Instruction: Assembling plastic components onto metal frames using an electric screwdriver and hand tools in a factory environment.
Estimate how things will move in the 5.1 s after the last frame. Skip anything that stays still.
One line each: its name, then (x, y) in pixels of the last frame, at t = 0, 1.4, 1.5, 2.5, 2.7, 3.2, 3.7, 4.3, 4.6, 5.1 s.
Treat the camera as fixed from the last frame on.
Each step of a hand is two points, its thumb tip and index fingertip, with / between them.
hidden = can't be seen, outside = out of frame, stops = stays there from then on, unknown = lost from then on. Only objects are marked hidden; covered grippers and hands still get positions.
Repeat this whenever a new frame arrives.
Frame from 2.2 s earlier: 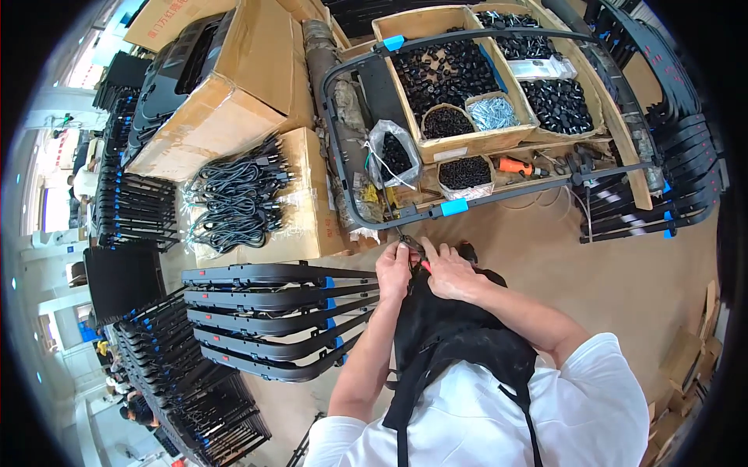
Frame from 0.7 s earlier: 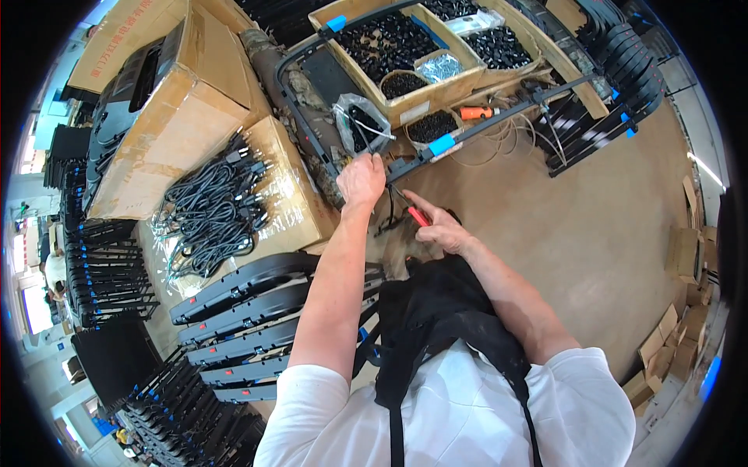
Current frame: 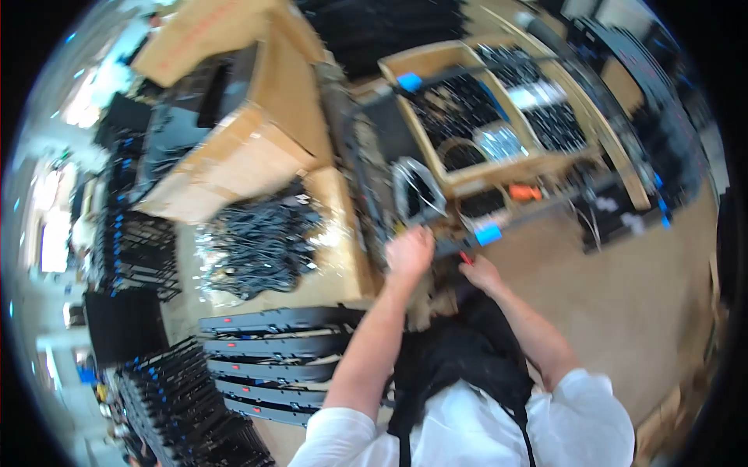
black metal frame with blue tape: (532, 212) (561, 210) stops
red-handled pliers: (465, 257) (466, 231) (466, 231) (466, 231) (466, 231) (466, 231) (466, 231) (466, 231) (466, 231) hidden
black vented plastic cover: (193, 111) (185, 25) (246, 38) (377, 157) (386, 155) (387, 166) stops
orange power screwdriver: (526, 191) (526, 191) (526, 191) (526, 191) (526, 191) (548, 187) (574, 228) (625, 202) (656, 151) (555, 130)
handful of small black screws: hidden hidden hidden hidden hidden hidden hidden (493, 213) (499, 201) (479, 206)
left hand: (429, 230)/(419, 240) (211, 69)/(162, 70) (287, 88)/(224, 81) (417, 216)/(371, 204) (423, 203)/(390, 193) (490, 222)/(500, 207) (486, 224)/(489, 217) (501, 200)/(501, 209) (502, 187)/(508, 197) (470, 188)/(472, 181)
right hand: (462, 268)/(467, 263) (556, 267)/(557, 267) (546, 256)/(545, 256) (545, 242)/(541, 242) (526, 206)/(522, 211) (536, 190)/(535, 195) (565, 235)/(558, 234) (608, 231)/(610, 201) (639, 191)/(646, 148) (541, 146)/(532, 118)

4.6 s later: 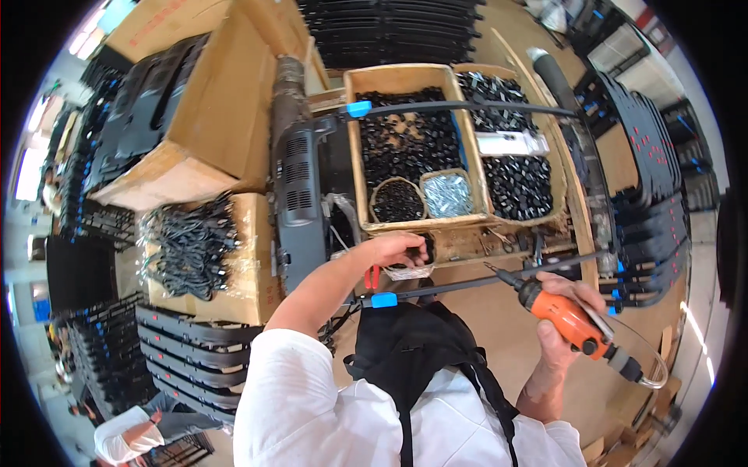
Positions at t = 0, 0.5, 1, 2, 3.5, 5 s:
black vented plastic cover: (299, 196) (299, 196) (299, 196) (302, 201) (296, 200) (298, 223)
orange power screwdriver: (569, 321) (458, 240) (322, 246) (243, 197) (238, 207) (391, 350)
handful of small black screws: (414, 252) (377, 266) (332, 250) hidden hidden (378, 330)
left hand: (422, 239)/(425, 250) (371, 248)/(377, 239) (312, 232)/(325, 231) (308, 251)/(291, 242) (308, 252)/(297, 243) (367, 311)/(379, 309)
right hand: (536, 331)/(576, 285) (448, 237)/(452, 199) (347, 242)/(340, 203) (279, 207)/(274, 181) (275, 217)/(268, 202) (407, 337)/(400, 310)

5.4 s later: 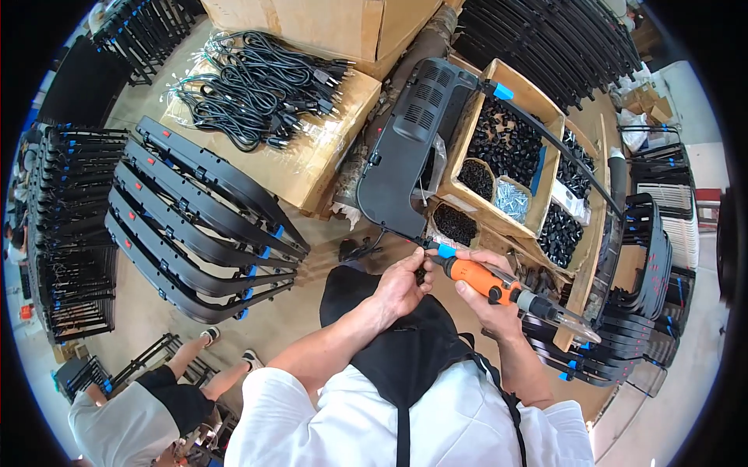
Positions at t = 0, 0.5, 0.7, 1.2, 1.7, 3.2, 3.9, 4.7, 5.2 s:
orange power screwdriver: (485, 281) (458, 258) (459, 255) (459, 261) (438, 244) (435, 210) (414, 180) (418, 169) (532, 135)
handful of small black screws: (420, 273) (404, 277) (396, 274) (398, 261) (397, 260) (378, 222) (384, 227) (368, 221) (454, 158)
left hand: (420, 249)/(433, 254) (412, 255)/(416, 264) (400, 249)/(407, 255) (398, 235)/(408, 242) (393, 234)/(406, 239) (375, 196)/(386, 200) (380, 203)/(397, 208) (367, 192)/(381, 197) (452, 131)/(466, 138)
right hand: (461, 285)/(473, 256) (434, 260)/(439, 239) (435, 259)/(440, 238) (432, 267)/(439, 235) (412, 250)/(418, 220) (408, 221)/(415, 184) (387, 190)/(393, 158) (390, 182)/(396, 150) (505, 141)/(513, 112)

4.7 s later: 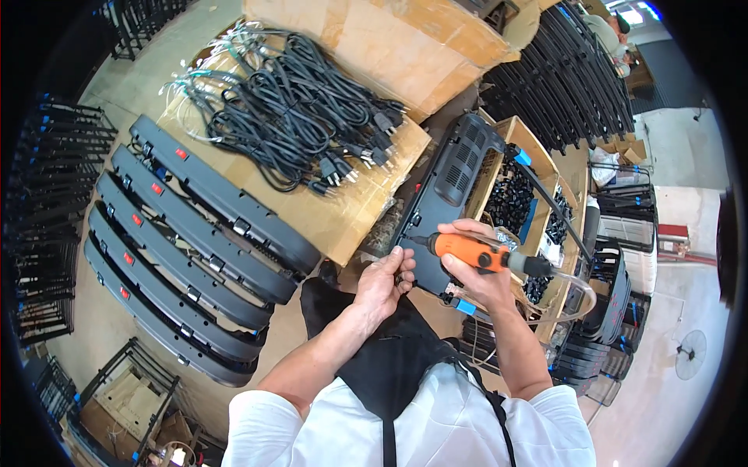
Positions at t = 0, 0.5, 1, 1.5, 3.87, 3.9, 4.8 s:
orange power screwdriver: (473, 252) (558, 227) (558, 149) (539, 140) (543, 133) (542, 134) (498, 114)
handful of small black screws: (397, 277) (481, 225) (497, 210) (487, 196) (472, 160) (471, 160) hidden
left hand: (398, 248)/(411, 254) (481, 198)/(491, 206) (499, 192)/(504, 198) (488, 176)/(491, 183) (465, 141)/(476, 147) (463, 140)/(473, 144) (468, 182)/(479, 185)
right hand: (446, 259)/(454, 228) (537, 229)/(547, 203) (546, 147)/(549, 134) (526, 142)/(526, 133) (528, 134)/(527, 114) (528, 137)/(527, 116) (482, 122)/(483, 106)

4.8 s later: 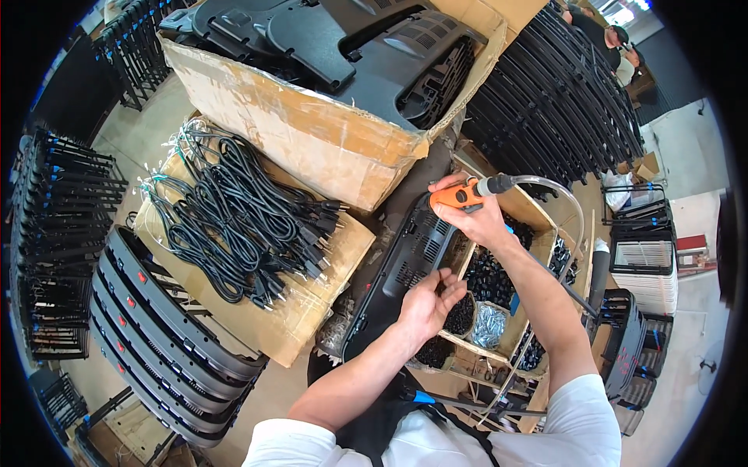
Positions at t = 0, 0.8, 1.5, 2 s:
orange power screwdriver: (459, 195) (472, 183) (504, 464) (454, 365)
left hand: (434, 270)/(448, 272) (409, 329)/(419, 328) (446, 398)/(427, 388) (441, 387)/(414, 384)
right hand: (438, 209)/(442, 186) (439, 198)/(448, 172) (502, 461)/(513, 452) (458, 368)/(449, 364)

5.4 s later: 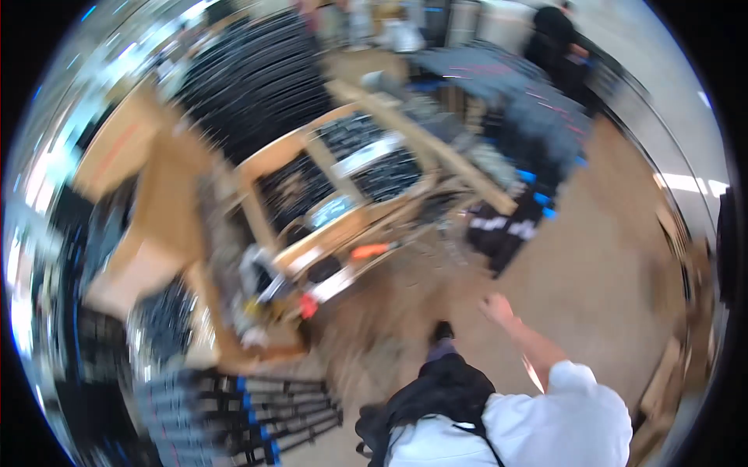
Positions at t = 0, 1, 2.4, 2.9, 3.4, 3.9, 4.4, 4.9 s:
black metal frame with blue tape: (520, 239) (579, 231) (390, 268) (388, 290) (414, 234) (462, 182) (461, 187) (463, 190)
black pneumatic pistol-grip tool: hidden (445, 210) (445, 210) (431, 221) (467, 218) (515, 137) stops
left hand: (273, 458)/(265, 461) (598, 228)/(596, 241) (229, 297)/(230, 304) (219, 316)/(208, 320) (349, 183)/(350, 183) (514, 117)/(519, 128) (509, 123)/(513, 132) (510, 126)/(514, 132)
right hand: (471, 302)/(476, 305) (577, 279)/(567, 284) (479, 167)/(478, 171) (437, 226)/(446, 221) (472, 232)/(478, 226) (516, 147)/(520, 153) (510, 148)/(519, 161) (514, 158)/(518, 161)

